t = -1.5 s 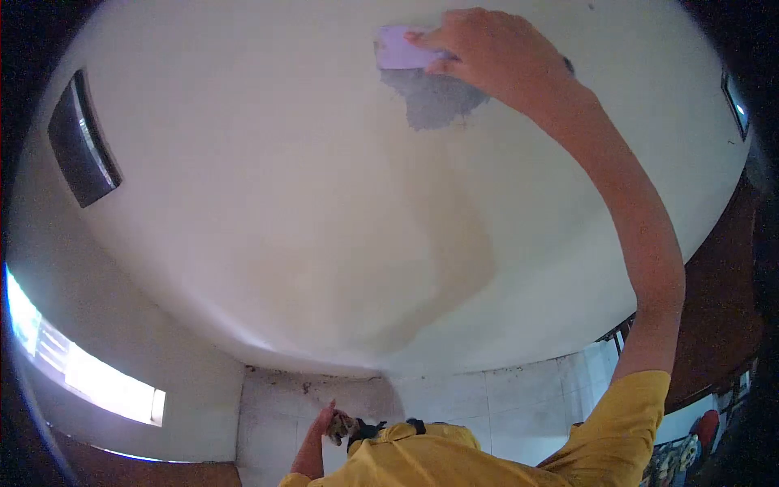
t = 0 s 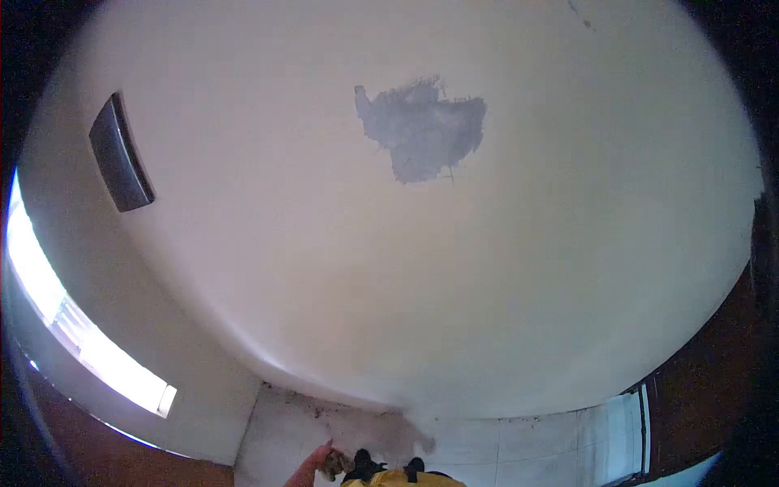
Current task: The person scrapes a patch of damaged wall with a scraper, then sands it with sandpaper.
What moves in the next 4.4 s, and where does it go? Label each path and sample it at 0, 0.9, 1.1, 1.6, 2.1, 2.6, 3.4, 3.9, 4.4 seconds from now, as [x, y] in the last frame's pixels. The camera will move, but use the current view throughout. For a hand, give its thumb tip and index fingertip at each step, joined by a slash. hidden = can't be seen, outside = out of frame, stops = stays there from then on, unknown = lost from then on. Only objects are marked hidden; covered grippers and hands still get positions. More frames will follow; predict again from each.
metal scraper with dark handle: hidden [427, 432] [415, 411] [460, 302] [452, 345] [441, 275] [455, 173] [465, 177] [456, 180]
crumpled brown sandpaper: [336, 464] [322, 461] [319, 466] [324, 464] [331, 464] [325, 461] [324, 455] stops
left hand: [332, 438]/[343, 454] [310, 435]/[331, 451] [311, 439]/[330, 456] [316, 440]/[334, 453] [322, 440]/[339, 455] [320, 436]/[335, 452] stops
right hand: outside [422, 434]/[421, 427] [413, 418]/[416, 398] [452, 332]/[454, 301] [414, 372]/[415, 371] [450, 302]/[466, 292] [472, 181]/[505, 173] [488, 188]/[521, 179] [475, 190]/[509, 181]

